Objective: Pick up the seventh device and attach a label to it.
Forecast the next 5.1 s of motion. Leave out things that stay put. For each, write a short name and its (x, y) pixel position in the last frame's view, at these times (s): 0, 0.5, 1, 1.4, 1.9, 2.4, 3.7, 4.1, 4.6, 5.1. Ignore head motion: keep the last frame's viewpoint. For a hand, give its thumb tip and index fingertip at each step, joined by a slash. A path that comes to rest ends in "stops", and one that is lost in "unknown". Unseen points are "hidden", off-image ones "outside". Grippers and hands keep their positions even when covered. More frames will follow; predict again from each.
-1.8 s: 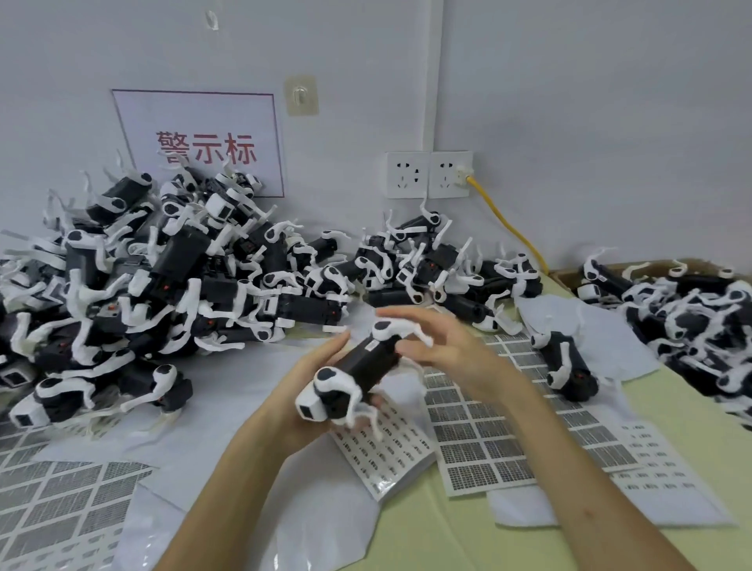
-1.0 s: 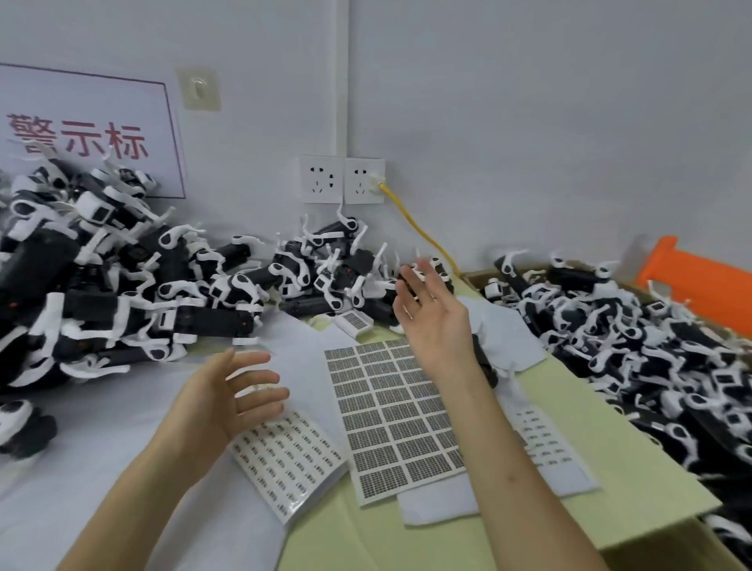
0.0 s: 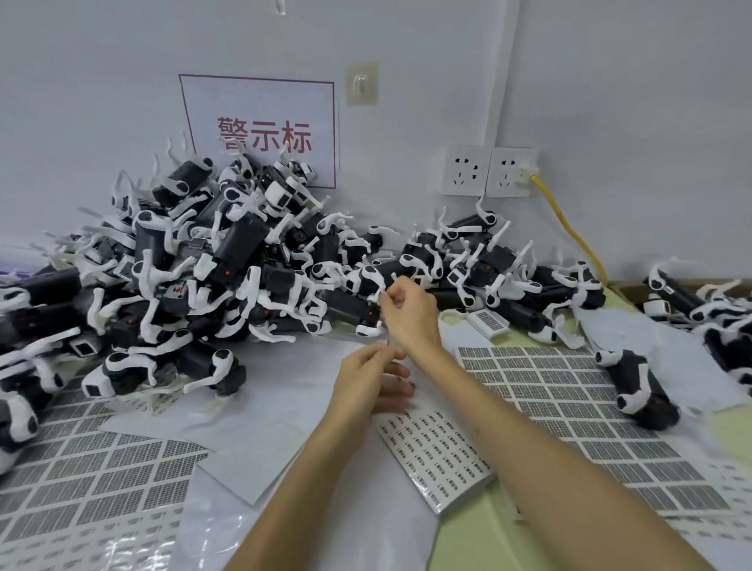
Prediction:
black and white robot dog toy: (348, 307) (380, 309) (397, 338) (411, 345) (384, 335) (421, 307) (481, 325) stops
glossy white label sheet: (432, 454) (432, 454) (432, 454) (432, 454) (432, 454) (432, 454) (465, 446) (464, 448) (465, 449) (482, 477)
left hand: (391, 354)/(403, 359) (362, 307)/(395, 330) (393, 308)/(419, 322) (417, 317)/(433, 327) (361, 307)/(400, 324) (401, 325)/(392, 341) (410, 361)/(395, 352) (404, 358)/(390, 350) (400, 356)/(394, 338) (427, 360)/(431, 358)
right hand: (381, 293)/(387, 304) (419, 290)/(422, 291) (433, 344)/(422, 311) (417, 355)/(406, 312) (421, 355)/(411, 327) (439, 347)/(445, 306) (426, 376)/(417, 350) (420, 379)/(414, 359) (427, 378)/(426, 379) (430, 364)/(441, 316)

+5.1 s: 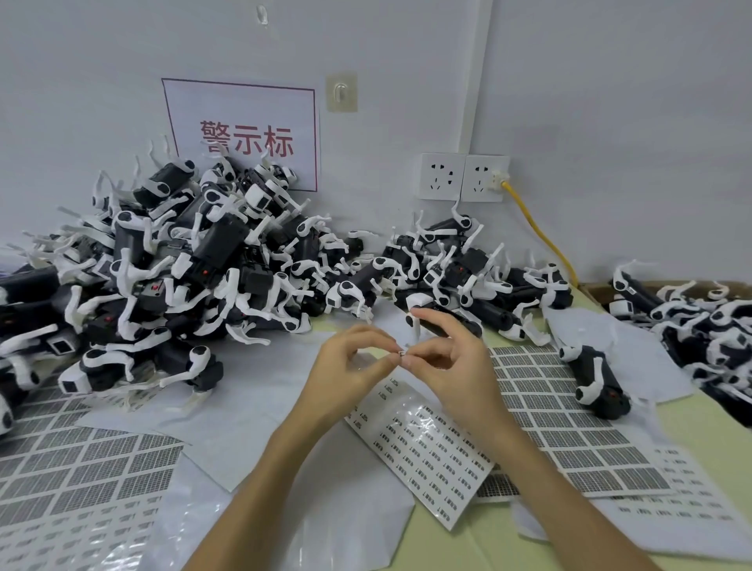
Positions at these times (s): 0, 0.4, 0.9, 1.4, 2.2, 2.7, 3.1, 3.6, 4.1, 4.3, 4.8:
black and white robot dog toy: (447, 319) (447, 319) (447, 319) (444, 321) (390, 335) (403, 349) (404, 353) (404, 355) (403, 356) (401, 357) (413, 367)
left hand: (397, 355)/(401, 353) (396, 354)/(399, 356) (378, 350)/(391, 349) (368, 351)/(379, 338) (386, 324)/(401, 332) (405, 344)/(411, 333) (406, 350)/(407, 340) (413, 358)/(407, 342) (412, 362)/(405, 344) (410, 359)/(410, 343) (414, 353)/(429, 355)
right hand: (399, 358)/(410, 313) (402, 356)/(409, 350) (406, 355)/(411, 357) (442, 338)/(479, 300) (451, 312)/(451, 295) (424, 333)/(420, 340) (421, 334)/(416, 345) (418, 340)/(417, 348) (417, 340)/(418, 349) (414, 341)/(436, 354) (420, 347)/(429, 366)

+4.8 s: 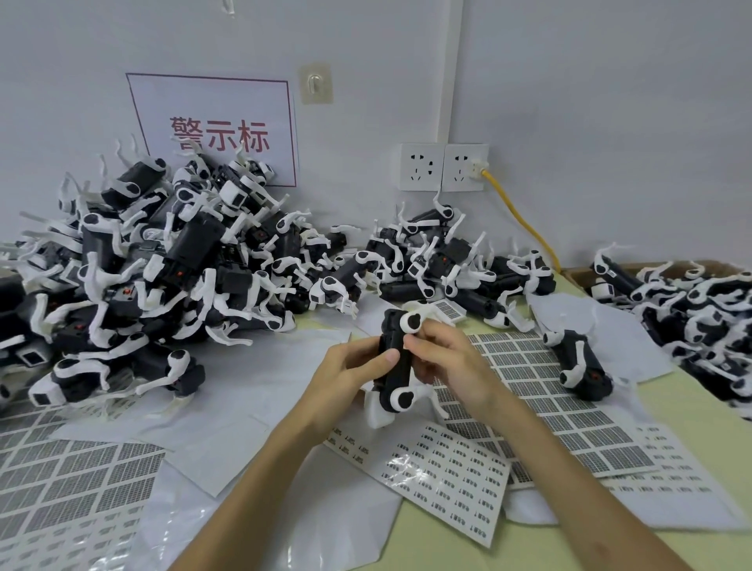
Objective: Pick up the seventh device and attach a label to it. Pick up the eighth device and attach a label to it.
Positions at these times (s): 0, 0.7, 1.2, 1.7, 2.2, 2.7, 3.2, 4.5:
black and white robot dog toy: (396, 360) (372, 343) (382, 376) (737, 202) hidden hidden hidden hidden
left hand: (397, 346)/(412, 347) (373, 320)/(392, 340) (373, 336)/(414, 364) (352, 332)/(383, 356) (350, 337)/(370, 355) (396, 389)/(392, 362) (262, 296)/(241, 256) (345, 228)/(352, 233)
right hand: (404, 340)/(413, 358) (406, 333)/(413, 344) (418, 354)/(409, 341) (550, 267)/(527, 260) (486, 295)/(476, 296) (442, 320)/(431, 328) (431, 330)/(419, 337) (435, 330)/(423, 334)

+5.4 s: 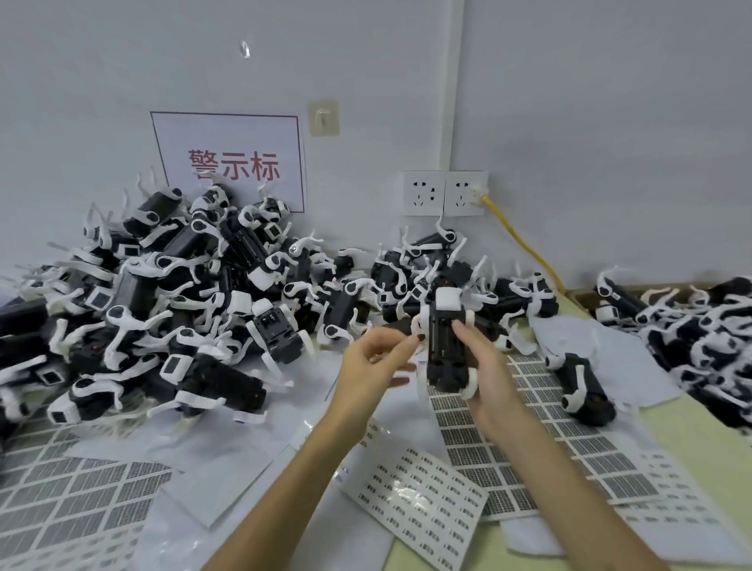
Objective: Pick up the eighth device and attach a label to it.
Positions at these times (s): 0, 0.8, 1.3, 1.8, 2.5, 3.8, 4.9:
black and white robot dog toy: (447, 344) (300, 329) (280, 330) (326, 362) (338, 373) (335, 359) (352, 358)
glossy white label sheet: (411, 492) (389, 477) (414, 427) (419, 441) (423, 461) (416, 446) (423, 451)
left hand: (419, 337)/(421, 348) (325, 313)/(334, 314) (318, 347)/(309, 334) (346, 397)/(345, 383) (354, 406)/(381, 381) (357, 386)/(369, 361) (383, 386)/(381, 371)
right hand: (447, 322)/(433, 323) (356, 433)/(354, 396) (405, 365)/(397, 337) (394, 377)/(390, 350) (391, 396)/(389, 390) (411, 380)/(402, 378) (413, 356)/(413, 352)

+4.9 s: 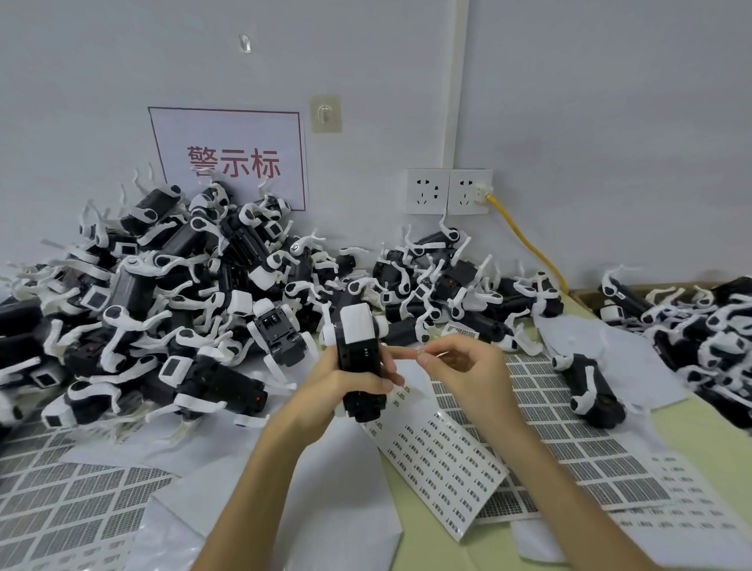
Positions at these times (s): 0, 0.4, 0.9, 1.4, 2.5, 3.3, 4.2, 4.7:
black and white robot dog toy: (358, 359) (359, 358) (368, 352) (375, 337) (408, 376) (401, 354) stops
left hand: (390, 388)/(389, 373) (393, 384)/(392, 370) (387, 329)/(401, 339) (363, 317)/(402, 322) (428, 376)/(414, 358) (408, 369)/(415, 342) (418, 374)/(414, 331) (421, 372)/(422, 335)
right hand: (420, 357)/(420, 353) (421, 352)/(421, 351) (419, 353)/(416, 350) (399, 370)/(423, 313) (441, 324)/(447, 317) (421, 347)/(415, 349) (424, 348)/(418, 352) (421, 344)/(420, 346)

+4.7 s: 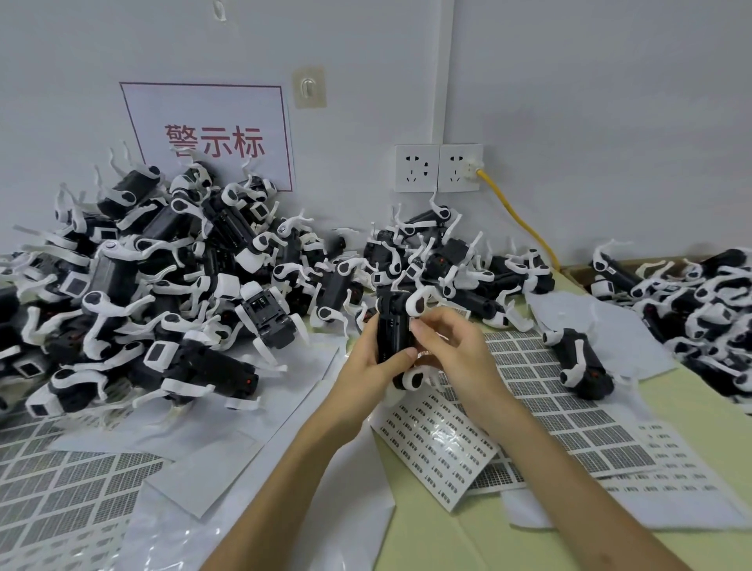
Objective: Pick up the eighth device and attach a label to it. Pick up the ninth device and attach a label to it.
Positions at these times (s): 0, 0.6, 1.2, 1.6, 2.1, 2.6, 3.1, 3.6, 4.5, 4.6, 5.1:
black and white robot dog toy: (396, 334) (402, 346) (400, 342) (383, 342) (385, 371) (692, 214) hidden hidden hidden hidden hidden
black and white robot dog toy: (268, 316) (268, 316) (268, 316) (268, 316) (268, 316) (268, 316) (270, 315) (284, 314) (373, 319) (372, 320) (387, 339)
left hand: (412, 351)/(413, 313) (420, 353)/(423, 336) (419, 347)/(420, 327) (392, 321)/(418, 339) (347, 319)/(367, 337) (288, 318)/(296, 321) (297, 332)/(263, 314) (306, 301)/(303, 352) (385, 325)/(385, 358) (364, 313)/(384, 344) (390, 332)/(373, 363)
right hand: (411, 322)/(410, 324) (417, 325)/(418, 340) (415, 324)/(421, 343) (426, 323)/(425, 293) (422, 349)/(405, 352) (563, 271)/(529, 259) (457, 313)/(444, 315) (444, 323)/(431, 329) (383, 364)/(398, 311) (380, 364)/(395, 306) (382, 374)/(384, 303)

